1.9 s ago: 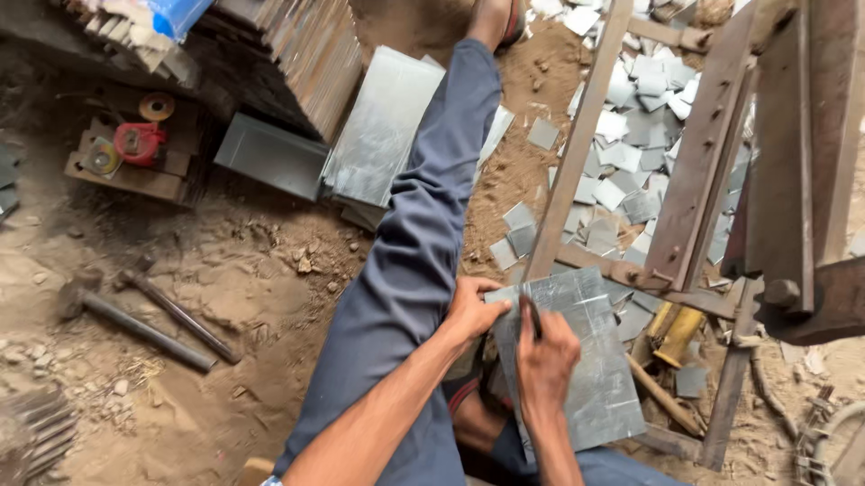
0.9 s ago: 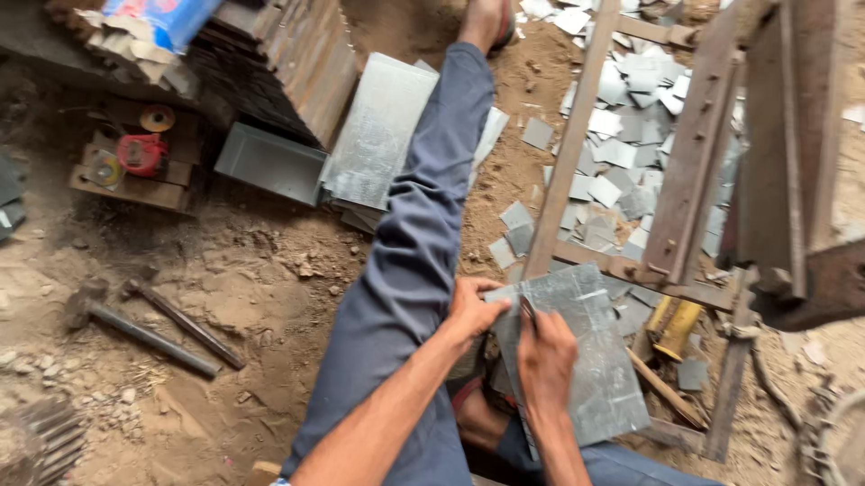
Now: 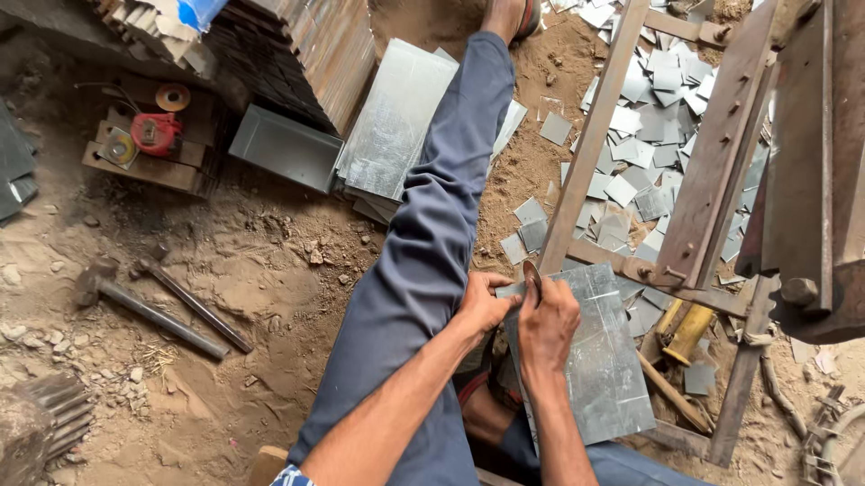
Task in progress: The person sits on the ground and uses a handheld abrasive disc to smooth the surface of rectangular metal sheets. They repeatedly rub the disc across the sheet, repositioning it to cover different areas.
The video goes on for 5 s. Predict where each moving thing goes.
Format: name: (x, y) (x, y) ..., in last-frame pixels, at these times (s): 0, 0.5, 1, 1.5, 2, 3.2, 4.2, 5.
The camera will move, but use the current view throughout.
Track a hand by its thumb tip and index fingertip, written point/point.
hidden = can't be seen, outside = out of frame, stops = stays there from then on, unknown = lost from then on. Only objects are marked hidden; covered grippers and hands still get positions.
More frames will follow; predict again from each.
small orange-centred abrasive disc: (532, 281) (540, 312) (526, 274) (547, 313) (535, 281) (658, 394) (569, 368) (742, 408)
left hand: (522, 300)/(520, 292) (519, 289)/(510, 276) (523, 296)/(514, 283) (520, 291)/(507, 277) (522, 299)/(521, 291) (526, 285)/(526, 281) (520, 363)/(556, 335) (512, 324)/(528, 320)
right hand: (534, 301)/(539, 303) (532, 297)/(533, 291) (527, 285)/(530, 287) (539, 296)/(541, 291) (540, 301)/(542, 303) (650, 394)/(654, 393) (568, 372)/(568, 360) (746, 408)/(761, 409)

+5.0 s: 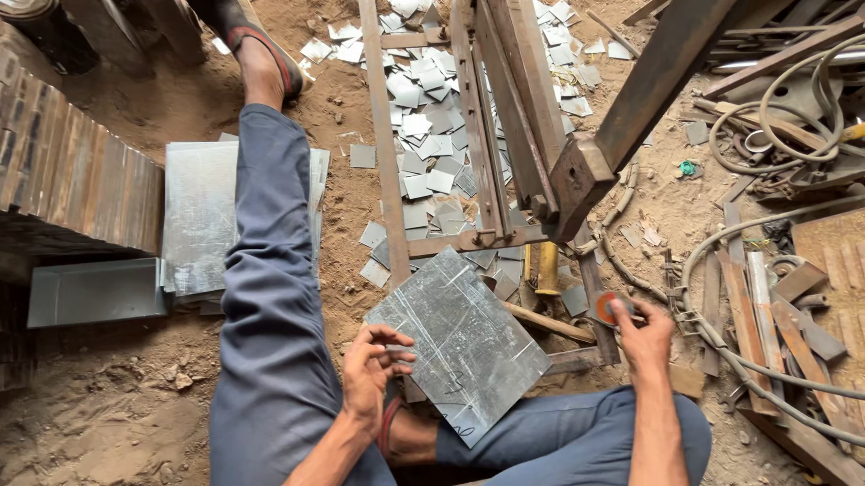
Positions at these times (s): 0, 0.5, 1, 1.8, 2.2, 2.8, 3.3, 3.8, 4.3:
left hand: (378, 347)/(392, 335) (378, 345)/(393, 337) (385, 344)/(401, 334) (392, 344)/(414, 337) stops
right hand: (613, 308)/(625, 302) (609, 308)/(620, 297) (607, 305)/(619, 292) (578, 322)/(645, 293) (576, 317)/(635, 301) (574, 319)/(627, 304) stops

